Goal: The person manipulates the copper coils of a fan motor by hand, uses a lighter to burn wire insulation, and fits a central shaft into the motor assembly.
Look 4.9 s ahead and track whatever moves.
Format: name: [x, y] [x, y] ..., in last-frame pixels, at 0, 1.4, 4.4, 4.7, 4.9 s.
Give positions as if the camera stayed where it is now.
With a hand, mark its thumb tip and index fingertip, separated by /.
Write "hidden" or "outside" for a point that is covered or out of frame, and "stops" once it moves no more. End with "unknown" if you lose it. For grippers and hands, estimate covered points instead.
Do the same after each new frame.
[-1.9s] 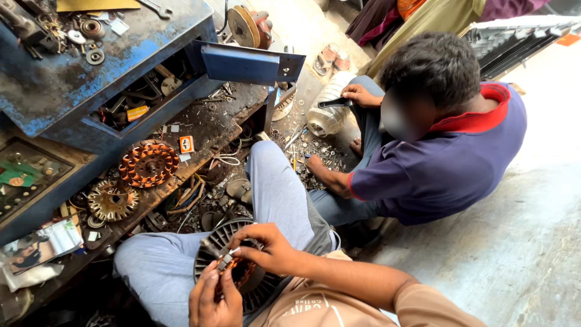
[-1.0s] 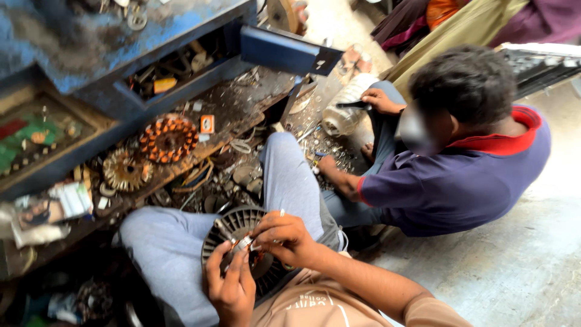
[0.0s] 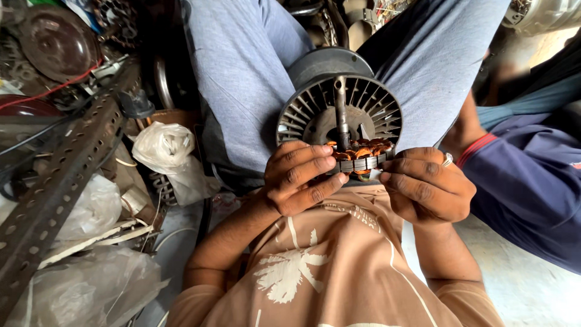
copper-wound fan stator with shaft: [358, 159] [349, 156] hidden hidden [387, 147]
right hand: [382, 166]/[387, 168] [356, 167]/[356, 166] unknown

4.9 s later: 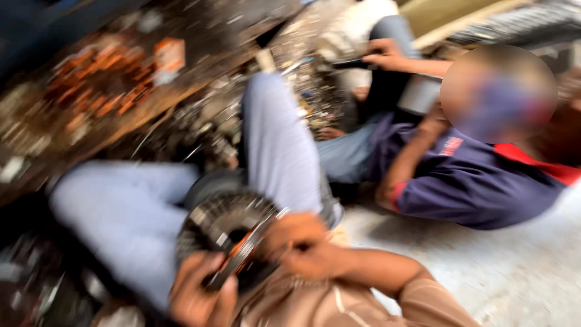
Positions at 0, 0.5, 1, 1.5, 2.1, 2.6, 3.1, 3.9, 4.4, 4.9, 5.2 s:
copper-wound fan stator with shaft: [243, 251] [217, 254] [218, 252] [218, 255] [218, 258] [220, 255] [216, 261] [215, 246] [220, 257] [230, 236] [230, 236]
small white insulation piece: hidden [247, 245] hidden hidden hidden hidden [228, 263] hidden hidden hidden hidden
left hand: [228, 276]/[217, 256] [223, 265]/[210, 244] [220, 265]/[208, 244] [225, 264]/[212, 251] [227, 261]/[212, 252] [228, 260]/[214, 250] [229, 271]/[210, 252] [229, 258]/[216, 248] [220, 275]/[200, 260] [200, 260]/[193, 260] [201, 258]/[193, 258]
right hand: [278, 256]/[272, 257] [251, 236]/[253, 237] [237, 245]/[236, 245] [236, 248]/[234, 250] [230, 250]/[225, 255] [234, 251]/[226, 256] [230, 265]/[234, 245] [232, 253]/[249, 243] [239, 254]/[252, 220] [281, 225]/[287, 206] [281, 224]/[286, 215]

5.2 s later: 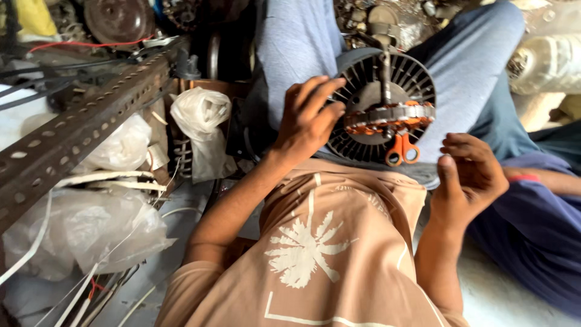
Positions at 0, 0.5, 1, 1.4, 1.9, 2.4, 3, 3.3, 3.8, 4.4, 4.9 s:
copper-wound fan stator with shaft: [389, 117] [389, 117] [389, 117] [389, 117] [389, 117] [389, 117] [389, 117] [370, 132] [387, 122] [413, 121] [414, 126]
small white insulation piece: hidden hidden hidden [348, 155] [355, 152] [384, 182] hidden hidden hidden [440, 141] [438, 137]
left hand: [337, 112]/[336, 105] [352, 155]/[348, 149] [357, 164]/[350, 151] [348, 150]/[349, 147] [341, 133]/[337, 127] [354, 163]/[356, 165] [374, 170]/[370, 164] [386, 193]/[391, 168] [395, 151]/[412, 120] [405, 139]/[438, 120] [414, 136]/[417, 131]
right hand: [439, 154]/[448, 153] [348, 167]/[357, 158] [356, 170]/[360, 161] [354, 160]/[357, 154] [360, 157]/[363, 158] [374, 175]/[374, 171] [376, 182]/[384, 178] [421, 130]/[428, 128] [391, 170]/[403, 145] [446, 144]/[455, 148] [443, 136]/[452, 141]

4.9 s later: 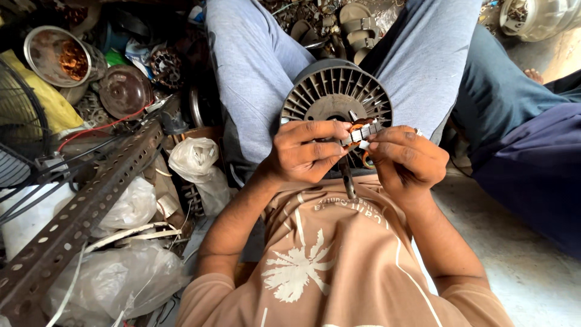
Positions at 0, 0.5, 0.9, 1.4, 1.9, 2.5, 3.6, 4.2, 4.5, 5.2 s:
copper-wound fan stator with shaft: [347, 138] [347, 138] [347, 142] [356, 147] [345, 140] [317, 78] [336, 162] [348, 188] [341, 169] [323, 171]
small white insulation piece: [363, 144] [358, 151] [356, 153] [357, 151] [354, 160] [350, 145] [356, 162] hidden hidden hidden
left hand: [345, 149]/[341, 147] [338, 154]/[347, 152] [343, 159]/[349, 156] [341, 154]/[353, 154] [349, 165]/[333, 121] [347, 149]/[330, 120] [351, 172]/[342, 161] [345, 172]/[338, 160] [336, 163]/[314, 140] [308, 161]/[301, 148]
right hand: [369, 142]/[376, 145] [362, 150]/[368, 150] [363, 153]/[365, 152] [361, 154]/[364, 156] [358, 162]/[368, 140] [355, 149]/[363, 134] [358, 166]/[361, 143] [342, 189]/[357, 171] [359, 175]/[362, 166] [371, 154]/[345, 145]

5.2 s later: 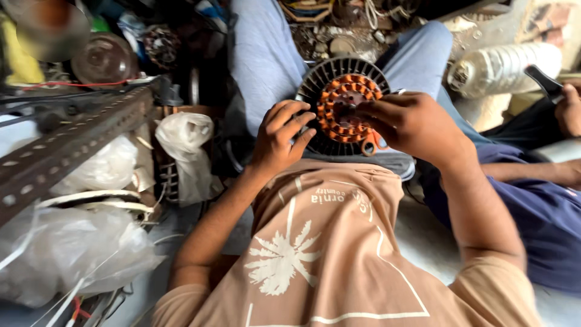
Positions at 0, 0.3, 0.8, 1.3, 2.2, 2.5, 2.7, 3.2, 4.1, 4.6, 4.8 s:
copper-wound fan stator with shaft: [350, 107] [349, 109] [348, 105] [344, 106] [338, 100] [345, 103] [343, 105] [347, 105] [347, 105] [347, 104] [342, 103]
left hand: [314, 130]/[311, 115] [339, 132]/[338, 119] [343, 132]/[341, 125] [341, 132]/[341, 125] [349, 134]/[347, 133] [333, 121]/[331, 116] [337, 121]/[337, 109] [335, 126]/[344, 122] [346, 124]/[344, 120] [359, 121]/[358, 104] [353, 122]/[355, 105]
right hand: [376, 126]/[359, 109] [379, 129]/[375, 118] [354, 137]/[357, 121] [393, 123]/[397, 121] [377, 128]/[383, 123] [363, 131]/[370, 115] [370, 133]/[374, 126] [368, 130]/[374, 121] [399, 136]/[410, 128] [374, 146]/[384, 135] [389, 145]/[398, 137]

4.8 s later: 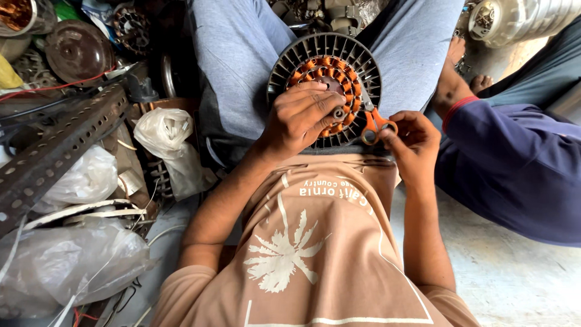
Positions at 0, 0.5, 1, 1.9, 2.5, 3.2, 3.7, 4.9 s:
copper-wound fan stator with shaft: [324, 95] [322, 90] [319, 90] [317, 94] [326, 91] [342, 90] [334, 85] [331, 85]
orange-handled scissors: [373, 119] [375, 115] [355, 111] [379, 116] [365, 109] [379, 102] stops
left hand: [339, 117]/[340, 97] [305, 104]/[302, 92] [312, 115]/[309, 96] [318, 117]/[313, 112] [324, 122]/[326, 109] [334, 138]/[330, 122] [323, 132]/[322, 126] [328, 130]/[326, 115]
right hand: [384, 130]/[394, 120] [406, 108]/[406, 108] [380, 98]/[372, 94] [399, 114]/[398, 108] [372, 116]/[376, 114] [356, 130]/[364, 123] [352, 124]/[356, 115] [390, 119]/[397, 115]

